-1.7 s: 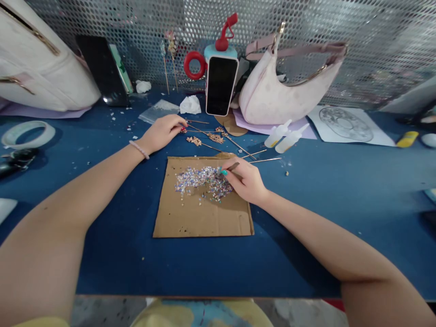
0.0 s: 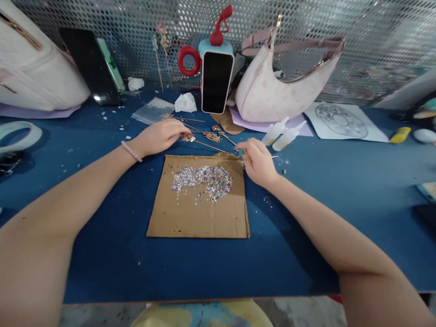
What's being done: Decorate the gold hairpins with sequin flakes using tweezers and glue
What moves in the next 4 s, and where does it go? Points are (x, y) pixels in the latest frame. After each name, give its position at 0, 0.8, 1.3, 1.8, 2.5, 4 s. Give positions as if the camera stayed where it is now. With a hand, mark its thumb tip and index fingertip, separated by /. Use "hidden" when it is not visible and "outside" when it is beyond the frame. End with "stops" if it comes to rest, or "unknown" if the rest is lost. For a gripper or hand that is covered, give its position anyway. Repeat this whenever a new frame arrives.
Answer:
gold hairpin with ornate head: (199, 142) (190, 146) (189, 147) (193, 148) hidden (198, 150)
gold hairpin with ornate head: (249, 158) (240, 156) (239, 151) (245, 142) (231, 165) (234, 152)
metal tweezers: hidden hidden hidden (261, 163) (252, 180) hidden
left hand: (182, 134)/(191, 135) (178, 132)/(186, 138) (178, 136)/(186, 140) (182, 139)/(190, 139) (210, 157)/(213, 157) (187, 145)/(194, 142)
right hand: (245, 153)/(233, 153) (249, 154)/(246, 151) (251, 153)/(250, 152) (252, 152)/(251, 153) (236, 169)/(238, 171) (245, 157)/(240, 154)

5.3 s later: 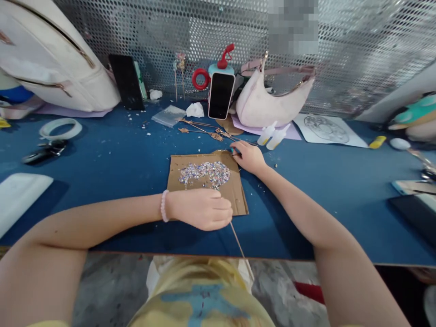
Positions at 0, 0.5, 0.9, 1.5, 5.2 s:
gold hairpin with ornate head: (233, 231) (217, 223) (217, 210) (217, 208) (214, 205)
left hand: (224, 217)/(226, 216) (213, 223)/(217, 212) (213, 206)/(217, 200) (213, 204)/(217, 199) unknown

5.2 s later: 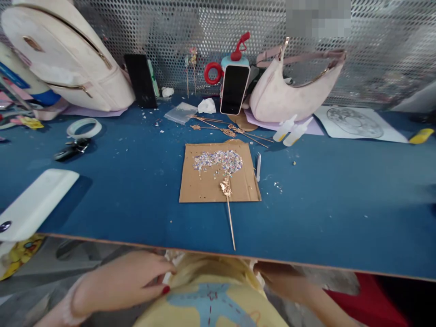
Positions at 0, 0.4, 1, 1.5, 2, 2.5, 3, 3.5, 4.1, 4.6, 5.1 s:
gold hairpin with ornate head: (228, 204) (228, 204) (228, 204) (227, 198) (228, 197) (226, 201) (226, 211) (226, 199) (216, 196) stops
glue bottle with yellow label: (283, 131) (283, 131) (283, 131) (283, 131) (283, 131) (243, 154) (228, 186) (252, 157) (256, 167) stops

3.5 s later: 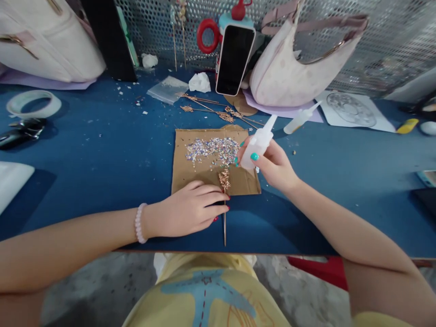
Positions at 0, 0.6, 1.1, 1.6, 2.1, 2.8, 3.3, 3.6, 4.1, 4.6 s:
gold hairpin with ornate head: (225, 194) (213, 190) (213, 189) (213, 188) (207, 184) (210, 187) (211, 187) (214, 186) (217, 184) (218, 185)
metal tweezers: (261, 157) (261, 157) (261, 157) (261, 157) (261, 157) (258, 155) (263, 163) (261, 167) (257, 174) (251, 185)
glue bottle with yellow label: (258, 146) (257, 157) (255, 161) (255, 158) (279, 135) stops
left hand: (216, 215)/(228, 210) (209, 212)/(212, 211) (209, 210)/(211, 212) (208, 211)/(211, 211) (201, 201)/(204, 197) (196, 188)/(197, 189) (199, 189)/(195, 189) (201, 186)/(196, 190) (195, 187)/(209, 184) (194, 189)/(210, 186)
right hand: (250, 157)/(246, 147) (248, 169)/(246, 156) (245, 174)/(244, 161) (246, 170)/(248, 155) (271, 143)/(278, 128) (261, 154)/(258, 149) (265, 158)/(262, 155) (266, 156)/(256, 153) (262, 157)/(256, 155) (246, 185)/(241, 185)

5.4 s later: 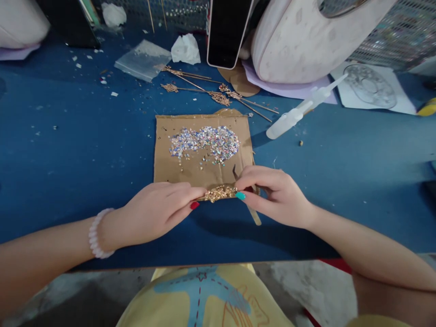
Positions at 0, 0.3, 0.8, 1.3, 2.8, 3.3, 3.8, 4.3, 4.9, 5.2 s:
metal tweezers: (248, 200) (252, 198) (284, 206) (289, 199) (273, 231) (270, 234) (278, 242) (277, 239) (262, 184) (254, 164)
left hand: (189, 198)/(205, 194) (188, 201)/(205, 195) (189, 205)/(210, 197) (188, 203)/(203, 197) (191, 202)/(207, 191) (194, 202)/(208, 194) (194, 203)/(208, 197) (194, 203)/(207, 196) (188, 196)/(196, 189) (189, 196)/(199, 185)
right hand: (239, 192)/(236, 196) (245, 192)/(241, 191) (274, 181)/(260, 183) (272, 213)/(256, 209) (230, 216)/(230, 212) (225, 218)/(226, 213) (231, 219)/(229, 215) (229, 218)/(228, 216) (243, 177)/(241, 172) (255, 156)/(242, 152)

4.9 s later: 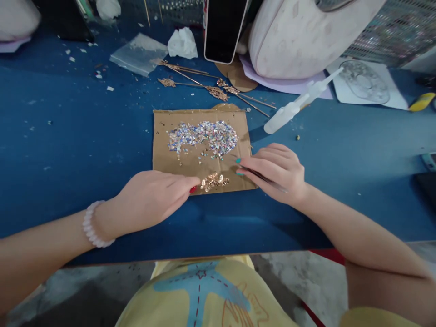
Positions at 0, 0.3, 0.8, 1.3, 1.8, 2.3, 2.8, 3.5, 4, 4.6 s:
metal tweezers: (260, 176) (252, 157) (240, 148) stops
glue bottle with yellow label: (283, 117) (283, 117) (283, 117) (284, 116) (270, 130) (262, 149) (263, 158) (254, 172) (259, 158) (252, 170)
left hand: (188, 190)/(195, 183) (188, 190)/(198, 179) (188, 190)/(197, 180) (190, 189)/(198, 180) (191, 188)/(198, 180) (190, 188)/(200, 181) (191, 192)/(206, 181) (194, 195)/(205, 183) stops
right hand: (242, 170)/(239, 165) (253, 150)/(240, 147) (290, 121)/(335, 77) (268, 129)/(270, 118) (255, 153)/(262, 124) (265, 162)/(261, 141) (269, 159)/(261, 146) (237, 187)/(246, 167) (252, 163)/(255, 150) (234, 179)/(245, 166)

